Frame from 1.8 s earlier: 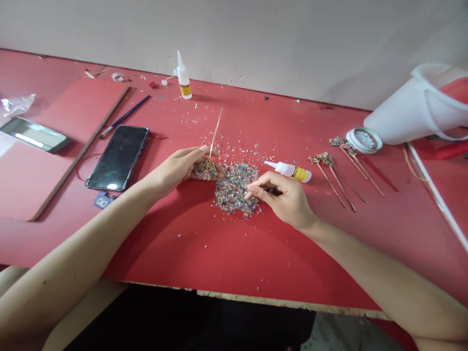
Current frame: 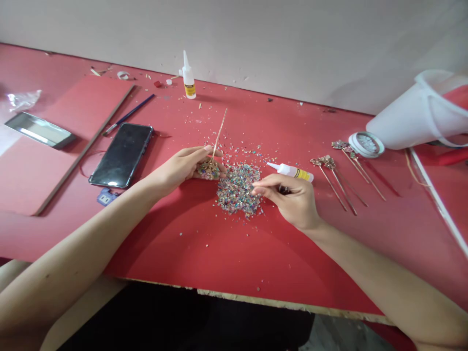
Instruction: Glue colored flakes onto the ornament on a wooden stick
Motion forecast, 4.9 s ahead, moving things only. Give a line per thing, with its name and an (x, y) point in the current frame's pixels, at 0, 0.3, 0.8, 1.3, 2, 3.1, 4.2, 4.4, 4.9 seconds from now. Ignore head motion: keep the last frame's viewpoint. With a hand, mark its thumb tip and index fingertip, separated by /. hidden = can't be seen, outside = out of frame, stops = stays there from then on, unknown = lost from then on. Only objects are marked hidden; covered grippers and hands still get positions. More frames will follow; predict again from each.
right hand: (256, 191)/(256, 187) (261, 182)/(254, 181) (265, 182)/(259, 182) (254, 191)/(256, 192) (275, 174)/(270, 167) (256, 186)/(250, 184) (263, 196)/(256, 195) (264, 197)/(257, 196) (263, 200)/(256, 199)

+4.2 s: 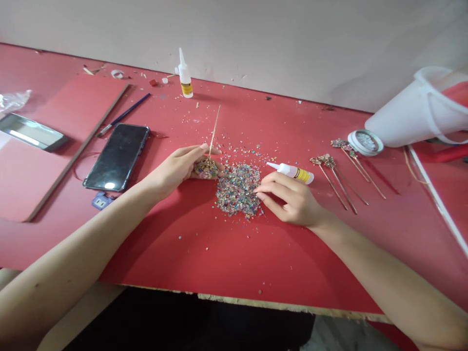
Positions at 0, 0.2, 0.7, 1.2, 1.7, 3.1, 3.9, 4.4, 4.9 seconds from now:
right hand: (263, 196)/(256, 196) (264, 198)/(256, 197) (263, 201)/(256, 199) (259, 205)/(253, 203) (256, 208)/(250, 204) (257, 195)/(251, 192) (255, 193)/(250, 189) (255, 195)/(253, 193) (259, 189)/(259, 188)

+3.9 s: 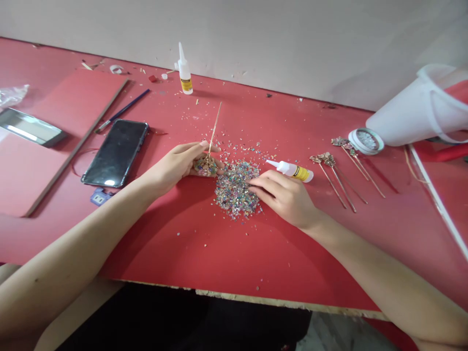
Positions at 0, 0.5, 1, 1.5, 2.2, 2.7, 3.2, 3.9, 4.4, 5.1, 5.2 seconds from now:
right hand: (254, 191)/(249, 186) (254, 193)/(252, 190) (258, 186)/(258, 186) (260, 186)/(261, 186) (259, 194)/(260, 194) (264, 189)/(264, 191) (266, 193)/(264, 195) (268, 188)/(266, 189) (269, 189)/(267, 190) (266, 199)/(266, 201) (266, 198)/(266, 200)

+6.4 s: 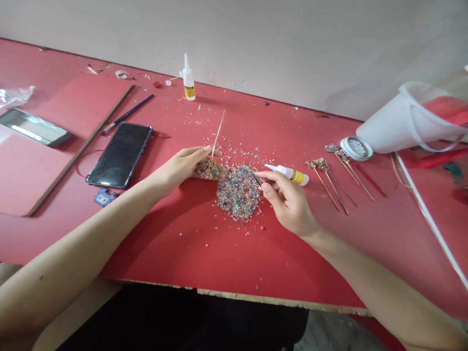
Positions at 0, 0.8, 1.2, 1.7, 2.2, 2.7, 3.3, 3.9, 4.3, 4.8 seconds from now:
right hand: (263, 188)/(255, 177) (261, 188)/(257, 177) (242, 213)/(236, 209) (250, 182)/(241, 177) (243, 201)/(233, 197) (244, 202)/(234, 197) (244, 207)/(233, 201) (246, 201)/(236, 195) (251, 203)/(241, 197) (252, 197)/(245, 192)

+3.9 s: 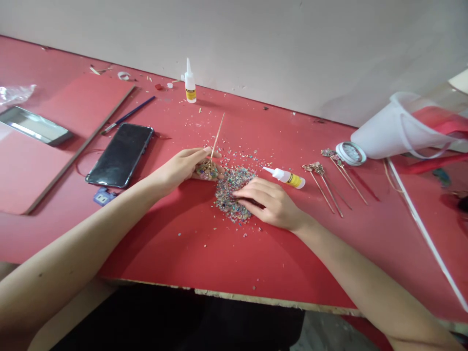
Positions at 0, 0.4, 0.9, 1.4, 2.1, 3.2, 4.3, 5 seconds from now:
white glue bottle with yellow label: (287, 177) (287, 177) (287, 177) (287, 177) (298, 180) (289, 178) stops
right hand: (245, 203)/(235, 197) (249, 204)/(240, 199) (250, 198)/(244, 194) (252, 202)/(243, 198) (257, 179)/(249, 173) (248, 201)/(239, 197) (249, 196)/(240, 190) (248, 200)/(239, 193)

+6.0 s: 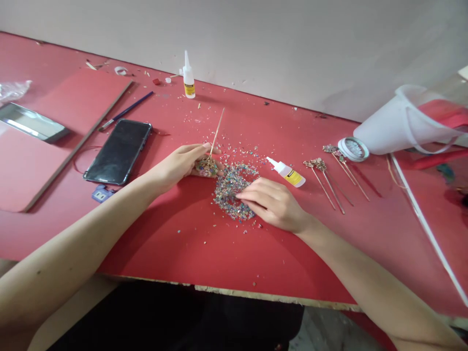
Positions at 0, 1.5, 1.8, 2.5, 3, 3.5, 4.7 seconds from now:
right hand: (249, 205)/(239, 200) (252, 190)/(253, 190) (252, 192)/(257, 194) (250, 196)/(261, 197) (255, 187)/(254, 187) (255, 189)/(255, 190) (258, 190)/(254, 191)

